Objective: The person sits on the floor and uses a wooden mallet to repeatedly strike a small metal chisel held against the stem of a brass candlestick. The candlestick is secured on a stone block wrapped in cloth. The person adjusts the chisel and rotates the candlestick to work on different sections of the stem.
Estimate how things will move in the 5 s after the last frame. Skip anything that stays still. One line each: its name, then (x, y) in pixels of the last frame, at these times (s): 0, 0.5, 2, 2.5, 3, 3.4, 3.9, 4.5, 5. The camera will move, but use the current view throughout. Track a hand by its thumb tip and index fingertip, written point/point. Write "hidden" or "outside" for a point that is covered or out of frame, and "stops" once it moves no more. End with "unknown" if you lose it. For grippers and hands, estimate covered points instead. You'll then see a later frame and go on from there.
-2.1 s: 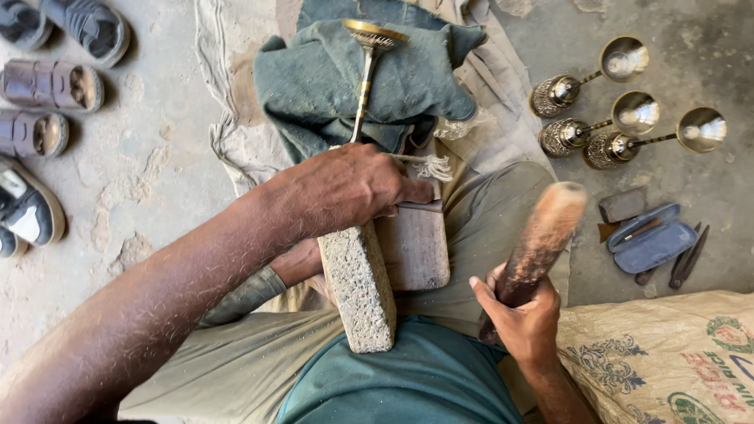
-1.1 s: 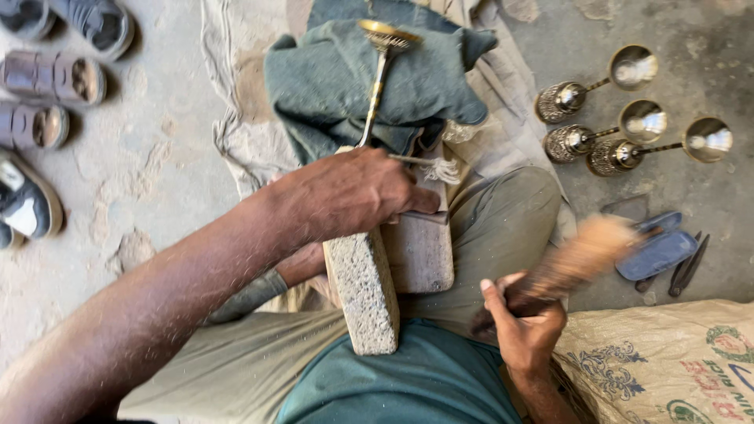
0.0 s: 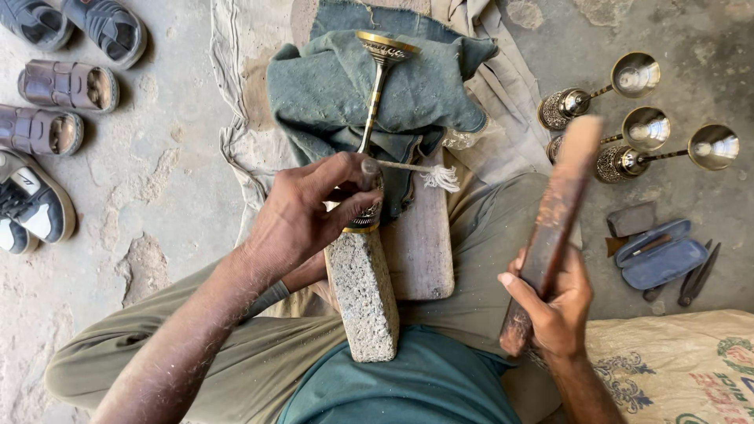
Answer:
wooden mallet stick: (550, 233) (517, 208) (491, 204) (487, 193) (519, 187) (491, 198) (490, 202) (490, 201) (489, 192)
small metal chisel: (368, 174) (374, 170) (376, 177) (381, 177) (384, 176) (389, 184) (387, 179) (368, 178) (365, 172)
left hand: (372, 203)/(357, 183) (375, 200)/(373, 165) (377, 196)/(384, 163) (379, 196)/(386, 162) (383, 199)/(386, 168) (381, 204)/(385, 173) (385, 197)/(393, 165) (375, 193)/(368, 167) (373, 190)/(362, 168)
right hand: (507, 279)/(533, 248) (555, 254)/(574, 213) (544, 257)/(543, 206) (532, 238)/(541, 194) (515, 247)/(537, 224) (531, 253)/(545, 212) (526, 250)/(535, 214) (555, 227)/(562, 193) (552, 234)/(564, 186)

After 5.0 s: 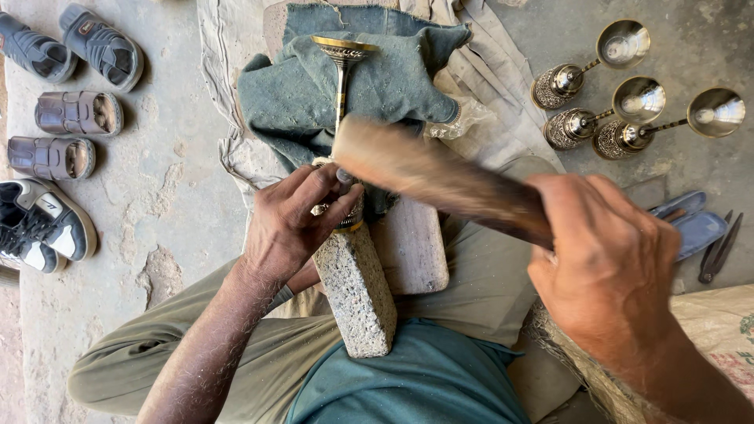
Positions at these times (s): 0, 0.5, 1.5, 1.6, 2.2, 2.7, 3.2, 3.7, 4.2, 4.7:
wooden mallet stick: (465, 188) (489, 197) (473, 163) (480, 189) (492, 158) (669, 114) (576, 255) (503, 259) (547, 239) (617, 243)
small metal chisel: (343, 180) (347, 178) (348, 178) (352, 175) (349, 175) (366, 166) (355, 186) (347, 200) (341, 212) (276, 182)
engraved brass goblet-shaped candlestick: (339, 118) (339, 118) (339, 118) (339, 118) (339, 118) (339, 118) (339, 118) (346, 144) (385, 139) (350, 151)
left hand: (353, 197)/(339, 176) (353, 196)/(344, 165) (352, 192)/(346, 162) (354, 193)/(347, 161) (357, 193)/(344, 165) (366, 193)/(359, 159) (285, 211)/(282, 195) (363, 228)/(324, 182) (335, 220)/(339, 207) (298, 201)/(302, 185)
right hand: (535, 226)/(538, 176) (535, 231)/(527, 179) (523, 212)/(535, 162) (533, 228)/(534, 179) (524, 214)/(545, 169) (535, 196)/(553, 189) (455, 268)/(476, 256) (438, 252)/(452, 247) (469, 239)/(481, 233) (488, 253)/(503, 237)

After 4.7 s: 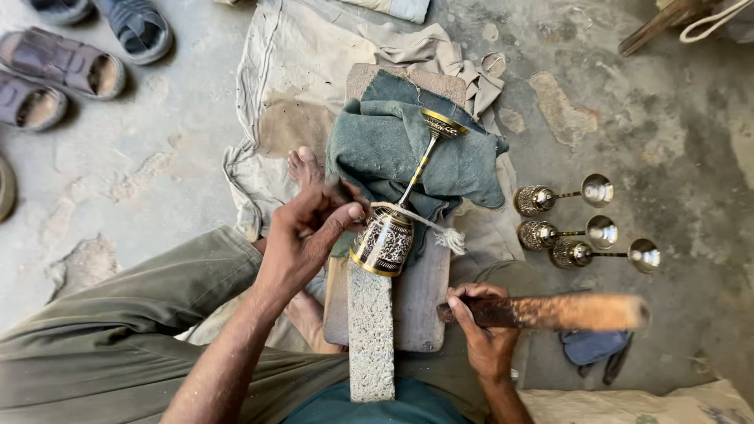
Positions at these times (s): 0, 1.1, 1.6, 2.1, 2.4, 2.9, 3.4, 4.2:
wooden mallet stick: (548, 312) (427, 137) (425, 99) (418, 131) (399, 130) (408, 142) (397, 100) (412, 164)
small metal chisel: (338, 194) (361, 198) (359, 198) (360, 198) (360, 196) (358, 198) (360, 197) (359, 205)
left hand: (352, 215)/(355, 204) (372, 225)/(359, 186) (371, 225)/(357, 190) (372, 224)/(359, 187) (372, 222)/(359, 183) (371, 222)/(355, 184) (373, 224)/(355, 185) (370, 225)/(357, 199)
right hand: (456, 304)/(471, 293) (498, 154)/(473, 112) (490, 146)/(480, 98) (506, 149)/(477, 108) (479, 143)/(455, 113) (509, 152)/(484, 132) (470, 152)/(449, 102) (515, 164)/(494, 143)

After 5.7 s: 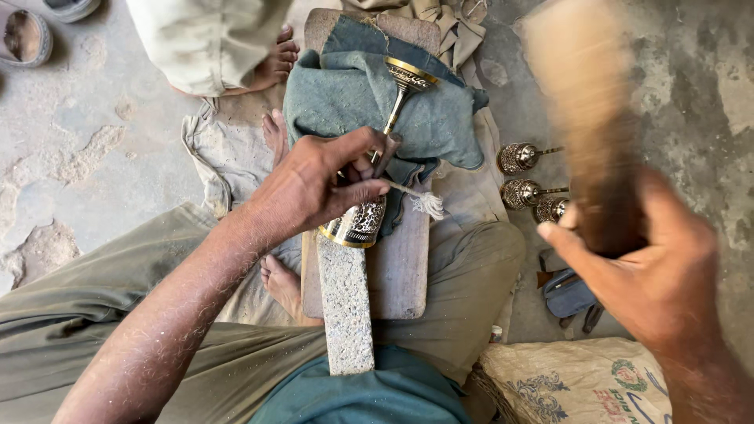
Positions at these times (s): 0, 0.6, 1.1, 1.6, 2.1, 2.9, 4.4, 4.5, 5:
wooden mallet stick: (591, 130) (532, 156) (605, 113) (519, 177) (521, 158) (520, 216) (608, 156) (531, 191) (547, 167)
small metal chisel: (384, 159) (391, 162) (390, 160) (393, 162) (391, 161) (379, 180) stops
left hand: (386, 192)/(386, 155) (383, 196)/(395, 146) (384, 191)/(394, 147) (383, 192)/(396, 147) (387, 192)/(403, 143) (371, 212)/(389, 172) stops
right hand: (552, 232)/(579, 190) (541, 243)/(561, 164) (546, 217)/(574, 179) (542, 236)/(554, 171) (536, 236)/(560, 159) (479, 277)/(496, 226) (535, 262)/(564, 232) (533, 267)/(558, 234) (538, 253)/(565, 227)

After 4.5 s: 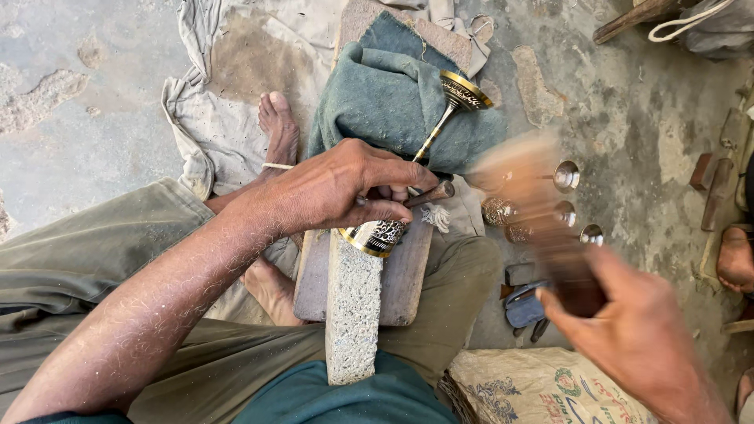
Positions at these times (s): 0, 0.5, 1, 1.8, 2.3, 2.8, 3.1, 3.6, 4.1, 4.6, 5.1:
wooden mallet stick: (544, 224) (563, 205) (659, 190) (590, 165) (516, 201) (597, 104) (470, 136) (527, 136) (562, 261) (545, 267) (483, 254)
small metal chisel: (428, 196) (426, 191) (417, 189) (412, 187) (390, 179) (349, 157) (356, 176) (363, 173) (428, 213) (427, 218) (425, 224)
left hand: (406, 224)/(437, 184) (408, 223)/(435, 182) (403, 219)/(429, 174) (399, 214)/(425, 172) (391, 208)/(405, 164) (364, 192)/(353, 156) (371, 201)/(351, 185) (377, 205)/(368, 157) (410, 235)/(440, 198) (410, 234)/(443, 209) (407, 234)/(446, 213)
right hand: (537, 292)/(563, 266) (544, 281)/(570, 261) (550, 255)/(571, 244) (556, 259)/(582, 245) (561, 267)/(577, 259) (539, 199)/(565, 159) (556, 166)/(557, 129) (556, 206)/(573, 186) (486, 308)/(503, 285) (498, 288)/(519, 272) (487, 294)/(499, 269)

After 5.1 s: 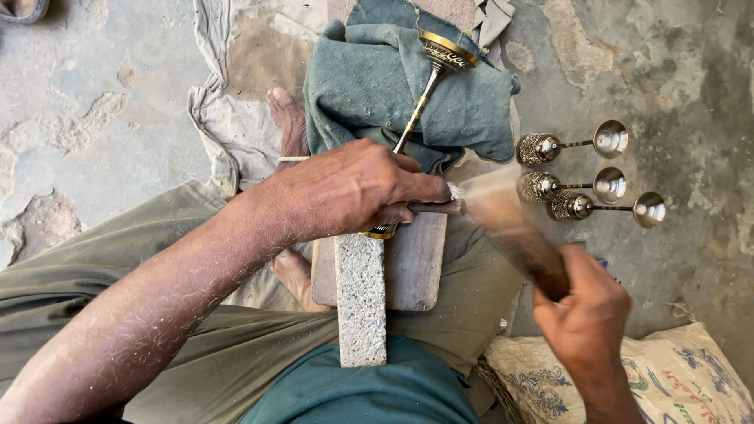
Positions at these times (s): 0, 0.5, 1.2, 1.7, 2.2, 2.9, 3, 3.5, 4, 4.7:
wooden mallet stick: (521, 236) (627, 222) (580, 202) (552, 209) (615, 210) (575, 198) (551, 198) (572, 191) (561, 205) (589, 185)
small metal chisel: (432, 207) (433, 195) (429, 194) (432, 197) (429, 202) (426, 178) (430, 184) stops
left hand: (414, 219)/(456, 194) (417, 219)/(451, 177) (413, 217)/(444, 175) (414, 220)/(450, 181) (414, 224)/(450, 185) (408, 211)/(428, 170) (413, 212)/(444, 168) (409, 211)/(436, 176) (415, 209)/(442, 162) (415, 210)/(441, 166)
right hand: (528, 280)/(540, 251) (542, 269)/(562, 247) (551, 258)/(569, 231) (552, 260)/(569, 230) (556, 263)/(572, 238) (545, 258)/(559, 234) (536, 246)/(553, 220) (542, 249)/(554, 219) (570, 253)/(589, 226) (562, 253)/(570, 228)

